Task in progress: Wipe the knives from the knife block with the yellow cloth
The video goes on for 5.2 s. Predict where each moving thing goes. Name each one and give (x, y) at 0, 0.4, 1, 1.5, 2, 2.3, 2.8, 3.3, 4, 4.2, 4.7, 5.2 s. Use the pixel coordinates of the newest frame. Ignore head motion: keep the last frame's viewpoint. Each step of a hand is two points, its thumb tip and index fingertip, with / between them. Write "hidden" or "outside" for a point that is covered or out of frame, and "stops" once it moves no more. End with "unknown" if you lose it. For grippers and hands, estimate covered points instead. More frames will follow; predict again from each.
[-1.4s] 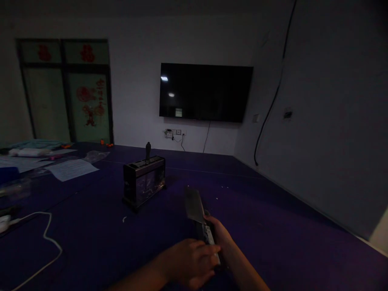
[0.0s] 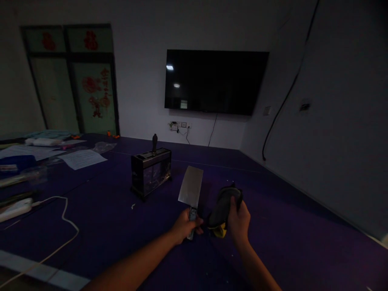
cleaver with patterned handle: (192, 195) (193, 196) (198, 198) (198, 196) (203, 202) (200, 200) (197, 195) (199, 197) (203, 202) (201, 201) (200, 197) (201, 201)
yellow and gray cloth: (223, 212) (217, 214) (209, 213) (223, 216) (213, 216) (221, 217) (221, 215) (223, 218) (214, 214) (213, 216) (211, 218) (209, 218)
left hand: (205, 221)/(198, 216) (203, 222)/(197, 217) (206, 227)/(200, 221) (206, 227)/(200, 220) (207, 232)/(201, 224) (206, 230)/(200, 222) (204, 224)/(198, 218) (205, 228)/(200, 223) (205, 233)/(201, 224) (204, 231)/(200, 223) (204, 229)/(200, 221) (206, 232)/(200, 223)
right hand: (231, 198)/(227, 199) (225, 202)/(222, 199) (216, 213)/(208, 203) (207, 216)/(193, 209) (221, 211)/(208, 192) (215, 214)/(200, 197) (210, 219)/(194, 200) (209, 221)/(192, 205) (221, 211)/(212, 190) (219, 212)/(207, 193) (212, 220)/(196, 204) (215, 216)/(201, 198)

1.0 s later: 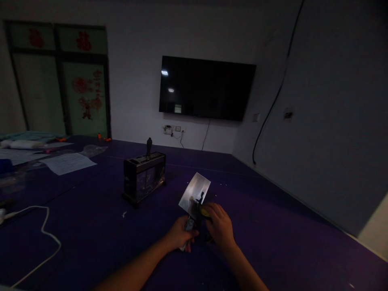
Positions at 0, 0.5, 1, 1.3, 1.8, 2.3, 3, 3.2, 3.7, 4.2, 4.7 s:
yellow and gray cloth: (204, 218) (218, 221) (208, 221) (216, 222) (216, 221) (218, 223) (209, 220) (208, 221) (206, 223) (205, 224) (213, 218)
right hand: (211, 218)/(203, 208) (202, 222)/(188, 215) (216, 216)/(203, 197) (210, 219)/(195, 202) (205, 224)/(189, 205) (204, 227)/(187, 211) (216, 215)/(207, 195) (213, 217)/(202, 198) (208, 225)/(191, 209) (210, 221)/(196, 203) (218, 213)/(209, 196)

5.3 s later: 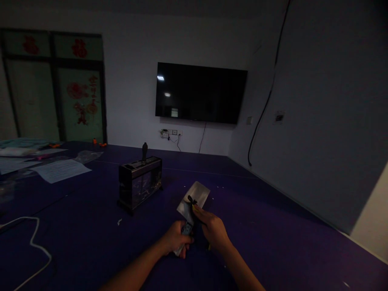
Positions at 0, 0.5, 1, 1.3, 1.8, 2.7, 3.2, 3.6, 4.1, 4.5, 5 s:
cleaver with patterned handle: (191, 209) (196, 213) (190, 208) (192, 210) (195, 213) (192, 208) (196, 213) (197, 207) (197, 207) (198, 213) (200, 214)
yellow and gray cloth: (201, 227) (213, 221) (200, 228) (202, 228) (213, 222) (199, 228) (207, 225) (198, 228) (198, 228) (207, 225) (216, 222)
left hand: (197, 242)/(191, 233) (197, 249)/(193, 238) (196, 239)/(191, 232) (197, 242)/(192, 233) (197, 249)/(193, 237) (196, 241)/(191, 232) (197, 248)/(194, 238) (197, 247)/(192, 240) (196, 248)/(192, 243) (197, 250)/(194, 240) (195, 251)/(192, 244)
right hand: (207, 226)/(192, 209) (220, 214)/(214, 196) (205, 229)/(189, 214) (207, 224)/(195, 208) (219, 213)/(213, 197) (202, 232)/(186, 216) (212, 219)/(203, 201) (203, 229)/(188, 217) (202, 232)/(186, 218) (212, 218)/(201, 201) (224, 212)/(216, 195)

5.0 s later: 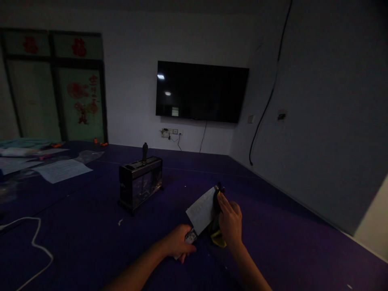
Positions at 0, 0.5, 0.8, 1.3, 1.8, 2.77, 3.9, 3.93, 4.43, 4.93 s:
cleaver with patterned handle: (200, 215) (197, 208) (198, 206) (199, 208) (202, 215) (204, 205) (204, 205) (204, 205) (202, 216) (203, 205)
right hand: (225, 212)/(217, 195) (205, 223)/(190, 210) (199, 230)/(183, 219) (205, 222)/(191, 208) (217, 215)/(210, 196) (206, 222)/(190, 208) (199, 225)/(185, 215) (200, 224)/(185, 214) (217, 214)/(205, 197) (198, 228)/(181, 218)

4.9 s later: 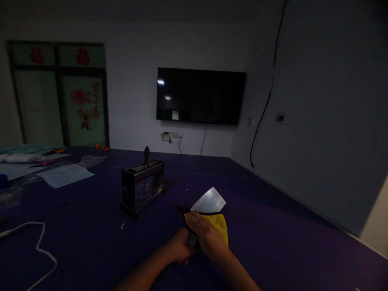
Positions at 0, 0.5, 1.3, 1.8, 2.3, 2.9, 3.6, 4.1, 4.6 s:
cleaver with patterned handle: (204, 208) (208, 209) (206, 208) (206, 219) (206, 222) (203, 207) (199, 208) (197, 215) (191, 208)
left hand: (199, 253)/(198, 251) (197, 255)/(200, 249) (196, 256)/(199, 249) (196, 258)/(198, 252) (196, 259)/(196, 253) (196, 254)/(197, 245) (198, 251)/(196, 245) (199, 250)/(194, 242) (198, 241)/(192, 233)
right hand: (200, 231)/(184, 220) (209, 223)/(194, 209) (209, 225)/(193, 211) (222, 217)/(212, 199) (229, 214)/(222, 196) (205, 227)/(189, 213) (205, 230)/(189, 218) (223, 220)/(214, 202) (207, 231)/(190, 221)

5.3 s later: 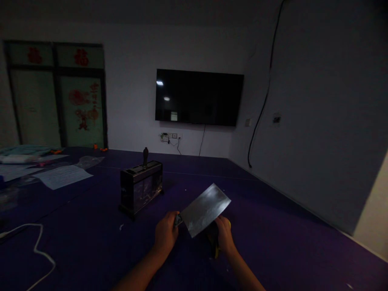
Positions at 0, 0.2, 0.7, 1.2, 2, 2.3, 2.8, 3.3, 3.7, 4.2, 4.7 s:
cleaver with patterned handle: (201, 213) (202, 214) (197, 212) (198, 213) (191, 208) (190, 207) (189, 207) (186, 206) (186, 205) (194, 212) (189, 208)
yellow and gray cloth: (213, 231) (212, 234) (209, 240) (210, 240) (207, 236) (208, 233) (207, 229) (214, 226) (214, 227) (209, 236) (207, 234)
left hand: (174, 224)/(180, 215) (174, 227)/(180, 220) (182, 228)/(180, 229) (195, 234)/(191, 245) (193, 228)/(187, 232) (192, 228)/(187, 233) (192, 229)/(187, 233) (190, 225)/(185, 230) (190, 224)/(185, 229) (194, 233)/(188, 235) (192, 228)/(187, 231)

